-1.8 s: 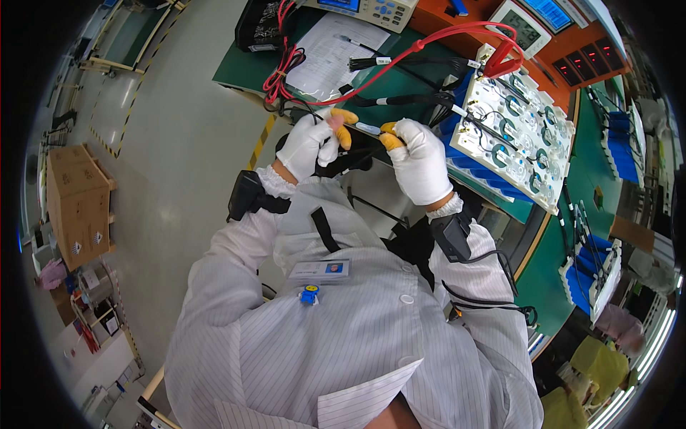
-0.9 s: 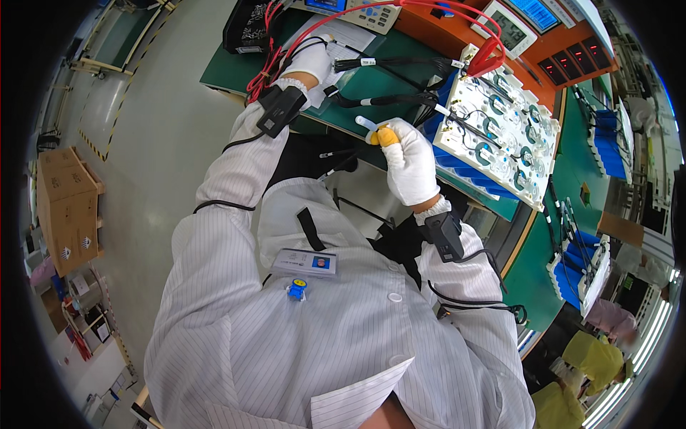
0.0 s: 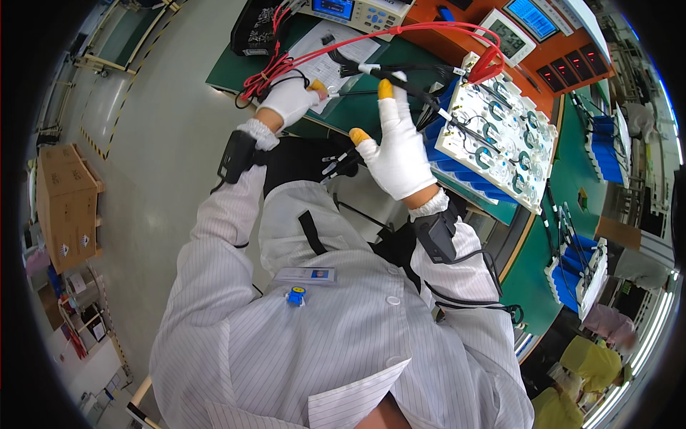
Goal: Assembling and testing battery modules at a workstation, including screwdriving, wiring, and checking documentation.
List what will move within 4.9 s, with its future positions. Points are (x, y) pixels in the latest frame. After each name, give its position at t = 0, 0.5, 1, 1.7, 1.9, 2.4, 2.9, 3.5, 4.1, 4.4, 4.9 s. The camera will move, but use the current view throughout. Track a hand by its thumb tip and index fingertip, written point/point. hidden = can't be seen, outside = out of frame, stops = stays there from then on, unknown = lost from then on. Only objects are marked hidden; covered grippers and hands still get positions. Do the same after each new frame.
red test lead with clip: (486, 65) (480, 67) (502, 42) (479, 53) (487, 43) stops
black test lead with clip: (300, 78) (300, 104) (307, 116) (308, 126) (314, 127) (325, 125) (328, 116) (288, 72) (293, 74) (295, 79) (292, 80)
thin black cable with white tip: (336, 95) (334, 111) (340, 124) (341, 126) (347, 128) (352, 133) (356, 129) (344, 134) stops
black wire harness with connector: (367, 69) (365, 104) stops
left hand: (318, 97)/(309, 94) (326, 117)/(324, 115) (330, 132)/(329, 122) (332, 134)/(328, 128) (335, 135)/(332, 130) (351, 132)/(350, 142) (355, 126)/(356, 133) (314, 57)/(319, 59) (321, 59)/(326, 59) (321, 62)/(329, 66) (312, 61)/(325, 69)
right hand: (358, 133)/(379, 93) (477, 66)/(493, 44) (479, 42)/(488, 35) (467, 64)/(493, 43) (419, 109)/(438, 78) (367, 143)/(364, 132) (361, 136)/(362, 128) (362, 143)/(363, 136) (364, 145)/(363, 140) (366, 146)/(363, 141) (366, 151)/(366, 141)

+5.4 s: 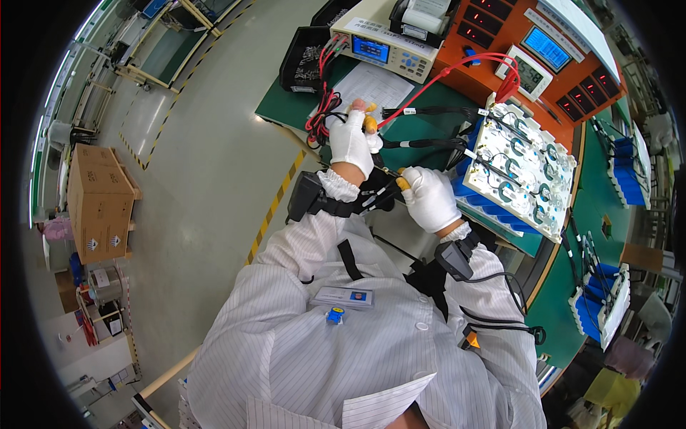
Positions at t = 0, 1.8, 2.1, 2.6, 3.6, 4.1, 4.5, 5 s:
black test lead with clip: (340, 116) (342, 116) (343, 117) (312, 112) (368, 148) (370, 149) (338, 165) (287, 173)
thin black cable with white tip: (390, 173) (391, 175) (391, 176) (397, 177) (400, 172) (397, 165) (398, 163) (375, 183)
left hand: (358, 100)/(370, 108) (355, 100)/(368, 113) (353, 100)/(368, 113) (323, 92)/(340, 99) (392, 159)/(391, 159) (390, 158)/(394, 160) (377, 156)/(388, 159) (354, 172)/(371, 164)
right hand: (406, 190)/(405, 176) (407, 192)/(406, 179) (407, 192)/(406, 180) (412, 192)/(411, 183) (414, 181)/(411, 172) (407, 177)/(407, 170) (410, 174)/(411, 164) (509, 81)/(522, 64)

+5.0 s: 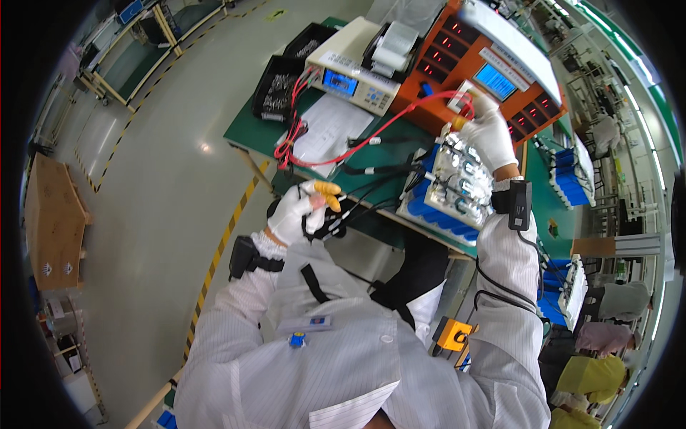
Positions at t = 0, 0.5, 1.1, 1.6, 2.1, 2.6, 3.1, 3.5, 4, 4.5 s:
document in clear plastic sleeve: (327, 132) (327, 132) (327, 132) (327, 132) (329, 143) (328, 144) (330, 143) (332, 146) (332, 149) (343, 143)
red test lead with clip: (463, 116) (297, 223) (230, 224) (261, 163) (263, 172) stops
black test lead with clip: (300, 191) (300, 135) (216, 196) (229, 187) (250, 173) (250, 173) (250, 173) (250, 173) hidden hidden
small blue stamp: (427, 90) (421, 83) (419, 83) (345, 184) (352, 165) (345, 163) (342, 162) (450, 86) (418, 78) (418, 78)
left hand: (321, 198)/(335, 191) (269, 176)/(339, 176) (222, 228)/(224, 216) (275, 193)/(275, 174) (321, 200)/(327, 180) (320, 195)/(323, 180) (322, 196)/(323, 180) (320, 192)/(321, 178) (314, 197)/(314, 183) (312, 191)/(315, 169)
right hand: (458, 112)/(469, 97) (429, 82)/(434, 75) (420, 87)/(426, 83) (343, 191)/(346, 177) (350, 171)/(353, 157) (346, 167)/(348, 153) (344, 167)/(347, 160) (440, 96)/(441, 86) (478, 95)/(479, 93) (502, 144)/(501, 138)

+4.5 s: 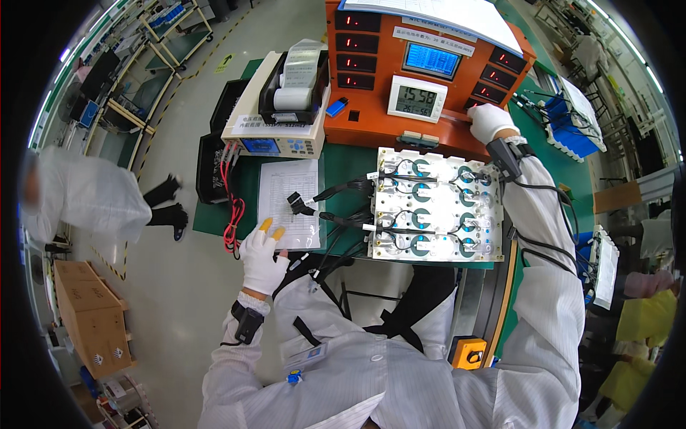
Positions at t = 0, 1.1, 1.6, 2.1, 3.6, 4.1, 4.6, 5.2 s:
document in clear plastic sleeve: (290, 204) (289, 203) (289, 205) (287, 210) (281, 216) (240, 249) (581, 256) (568, 160)
black wire harness with connector: (318, 213) (318, 213) (318, 213) (318, 213) (318, 213) (318, 213) (318, 213) (322, 234)
pen: (459, 116) outside outside (488, 80) hidden hidden hidden hidden
left hand: (284, 254)/(280, 232) (279, 223)/(277, 209) (279, 223)/(276, 210) (280, 226)/(276, 213) (284, 257)/(288, 236) (203, 301)/(195, 285) (387, 320)/(397, 301) (333, 247)/(335, 243)
right hand: (478, 127)/(475, 119) outside/(444, 0) outside/(446, 3) (494, 79)/(490, 74) (527, 269)/(520, 262) (446, 341)/(447, 308) (559, 296)/(573, 286) (591, 202)/(584, 194)

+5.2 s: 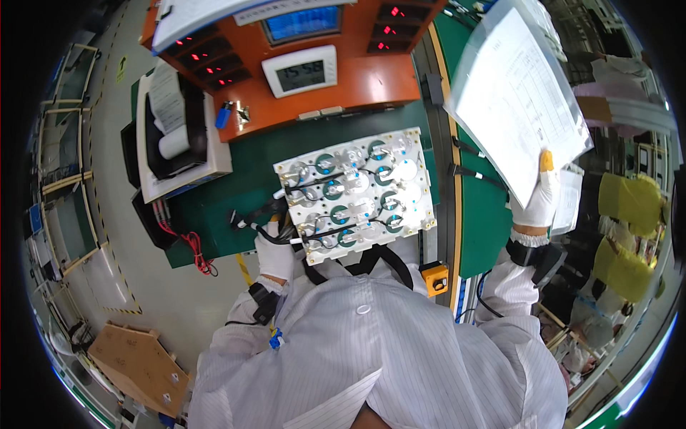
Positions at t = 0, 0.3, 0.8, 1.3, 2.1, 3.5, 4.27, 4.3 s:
document in clear plastic sleeve: (517, 102) (533, 87) (521, 95) (507, 112) (464, 113) (467, 103) (371, 192) (372, 191)
black wire harness with connector: (268, 236) (270, 235) (270, 233) (271, 228) (272, 222) (268, 224) (273, 233) (275, 232)
left hand: (285, 229)/(285, 223) (293, 239)/(293, 227) (290, 229)/(282, 212) (294, 222)/(284, 212) (293, 224)/(284, 207) (293, 220)/(287, 210) (259, 189)/(288, 185) (259, 183)/(290, 185)
right hand: (546, 155)/(538, 136) (559, 146)/(547, 125) (561, 152)/(546, 130) (558, 177)/(547, 156) (542, 161)/(532, 146) (550, 167)/(537, 149) (408, 170)/(425, 163) (408, 170)/(425, 164)

